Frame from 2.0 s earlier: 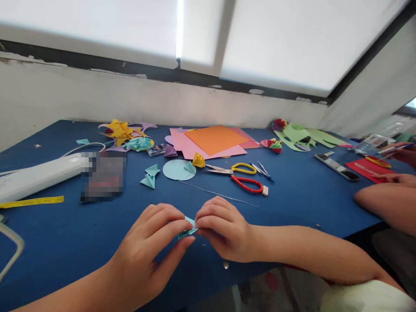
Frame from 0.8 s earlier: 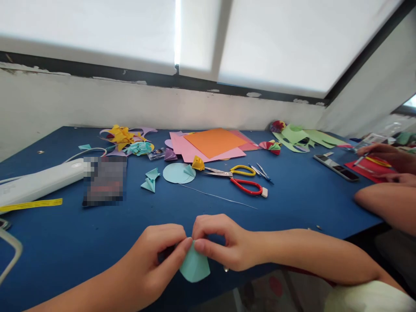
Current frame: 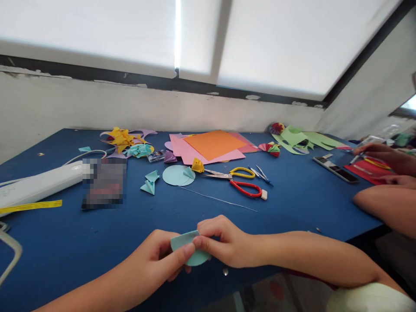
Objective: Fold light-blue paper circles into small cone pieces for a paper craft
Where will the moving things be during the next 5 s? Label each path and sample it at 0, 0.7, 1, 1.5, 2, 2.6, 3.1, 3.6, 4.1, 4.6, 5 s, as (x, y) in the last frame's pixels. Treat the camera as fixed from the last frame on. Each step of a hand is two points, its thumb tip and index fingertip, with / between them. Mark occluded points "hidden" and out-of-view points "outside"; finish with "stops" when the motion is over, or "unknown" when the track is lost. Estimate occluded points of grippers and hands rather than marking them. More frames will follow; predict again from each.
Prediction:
light-blue folded paper circle: (190, 248) (186, 248) (183, 252) (186, 229) (186, 231) (185, 224) (184, 226) (184, 225) (190, 237) (191, 242) (191, 242)
left hand: (199, 246)/(191, 270) (202, 247)/(195, 272) (196, 242)/(183, 270) (189, 234)/(186, 251) (190, 228)/(188, 233) (178, 231)/(187, 207) (184, 229)/(188, 208) (182, 231)/(190, 212) (185, 236)/(189, 242) (193, 239)/(182, 257) (193, 236)/(187, 253)
right hand: (194, 243)/(209, 257) (194, 244)/(208, 263) (193, 253)/(214, 263) (195, 241)/(217, 248) (204, 232)/(195, 233) (199, 231)/(191, 228) (200, 235)/(191, 231) (200, 228)/(194, 227) (195, 233)/(194, 236) stops

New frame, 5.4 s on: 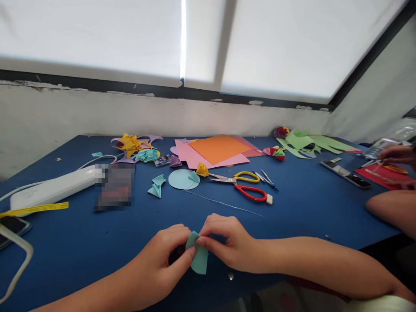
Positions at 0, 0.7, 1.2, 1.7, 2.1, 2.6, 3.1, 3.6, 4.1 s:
light-blue folded paper circle: (198, 252) (197, 246) (199, 254) (196, 250) (193, 258) (197, 260) (193, 254) (192, 246) (189, 236)
left hand: (198, 244)/(190, 261) (199, 240)/(191, 258) (202, 250)/(192, 273) (203, 245)/(197, 265) (199, 236)/(195, 262) (199, 238)/(182, 265) (195, 237)/(183, 268) (200, 241)/(189, 266) (194, 225)/(185, 247)
right hand: (201, 240)/(201, 247) (202, 238)/(205, 247) (202, 243)/(208, 253) (199, 246)/(205, 253) (198, 250)/(206, 265) (198, 253)/(212, 260) (201, 261)/(220, 288) (201, 262)/(220, 279) (208, 241)/(198, 240)

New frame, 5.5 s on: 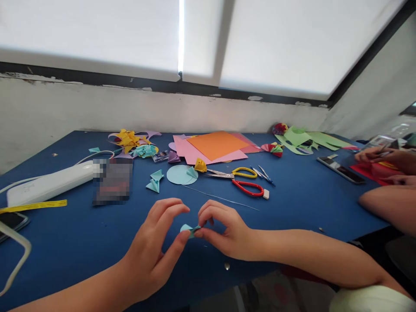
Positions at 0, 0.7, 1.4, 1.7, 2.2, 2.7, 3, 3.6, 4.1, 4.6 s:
light-blue folded paper circle: (189, 231) (195, 231) (192, 243) (192, 245) (188, 239) (192, 241) (190, 230) (188, 237) (190, 227) (191, 238)
left hand: (184, 229)/(193, 219) (184, 234)/(198, 236) (194, 233)/(187, 252) (194, 237)/(187, 255) (198, 234)/(199, 248) (203, 238)/(203, 248) (199, 233)/(193, 252) (195, 225)/(194, 248) (201, 232)/(195, 253) (204, 246)/(191, 274)
right hand: (199, 233)/(202, 229) (200, 230)/(202, 232) (199, 233)/(204, 239) (197, 238)/(208, 244) (196, 240)/(203, 251) (196, 235)/(200, 246) (199, 229)/(194, 233) (204, 245)/(191, 231) (198, 227)/(200, 235) (199, 242)/(212, 257)

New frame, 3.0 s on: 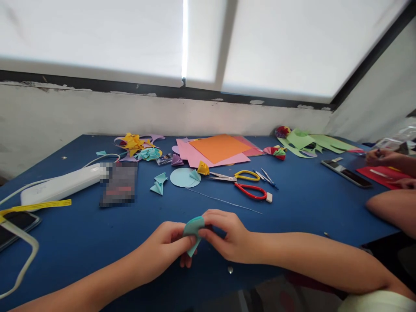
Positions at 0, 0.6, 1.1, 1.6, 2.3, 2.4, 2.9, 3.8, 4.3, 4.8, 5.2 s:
light-blue folded paper circle: (194, 232) (192, 239) (194, 229) (195, 240) (205, 262) (205, 266) (205, 261) (203, 243) (204, 248) (199, 257) (202, 255)
left hand: (203, 235)/(197, 254) (199, 227)/(198, 250) (205, 234)/(199, 255) (208, 248)/(195, 275) (207, 269)/(182, 297) (206, 273)/(181, 299) (209, 264)/(194, 303) (201, 259)/(195, 272) (198, 264)/(202, 268) (201, 272)/(200, 280) (202, 268)/(208, 281)
right hand: (203, 231)/(198, 235) (208, 247)/(195, 233) (202, 229)/(203, 237) (203, 244)/(216, 259) (202, 256)/(225, 259) (203, 259)/(224, 264) (206, 256)/(224, 263) (205, 240)/(209, 255) (205, 246)/(215, 256) (200, 261)/(210, 265) (206, 292)/(212, 275)

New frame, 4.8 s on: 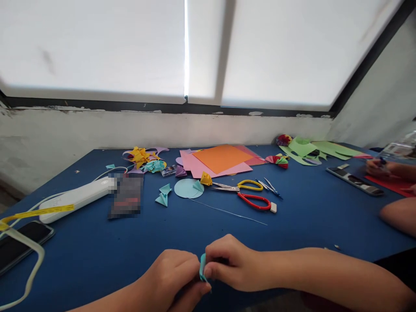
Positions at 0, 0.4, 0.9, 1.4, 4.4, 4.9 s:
light-blue folded paper circle: (203, 268) (205, 265) (205, 265) (206, 276) (188, 232) (188, 232)
left hand: (205, 283)/(204, 292) (206, 279)/(212, 292) (204, 283)/(213, 285) (210, 293)/(211, 302) outside outside
right hand: (204, 271)/(215, 277) (211, 303)/(217, 288) (212, 310)/(214, 289) (217, 291)/(216, 292) unknown

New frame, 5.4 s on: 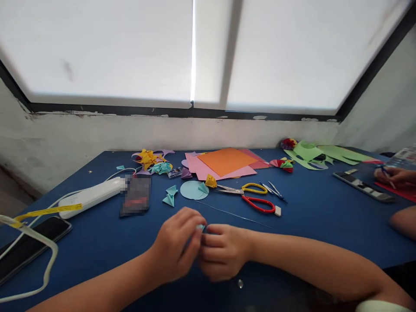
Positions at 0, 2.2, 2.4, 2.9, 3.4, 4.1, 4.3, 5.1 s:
light-blue folded paper circle: (202, 228) (185, 200) (182, 197) (195, 211) (197, 214) (198, 219) (202, 215) (197, 215)
left hand: (198, 232)/(205, 234) (183, 203)/(178, 214) (182, 204)/(175, 216) (190, 216)/(192, 222) (186, 216)/(196, 209) (193, 226)/(200, 212) (188, 224)/(202, 213) (187, 210)/(192, 208)
right hand: (202, 278)/(200, 263) (196, 295)/(193, 281) (193, 215)/(198, 214) (201, 214)/(195, 212) (201, 217)/(196, 215) (202, 217)/(202, 222) (202, 216)/(199, 215) (205, 225)/(200, 218)

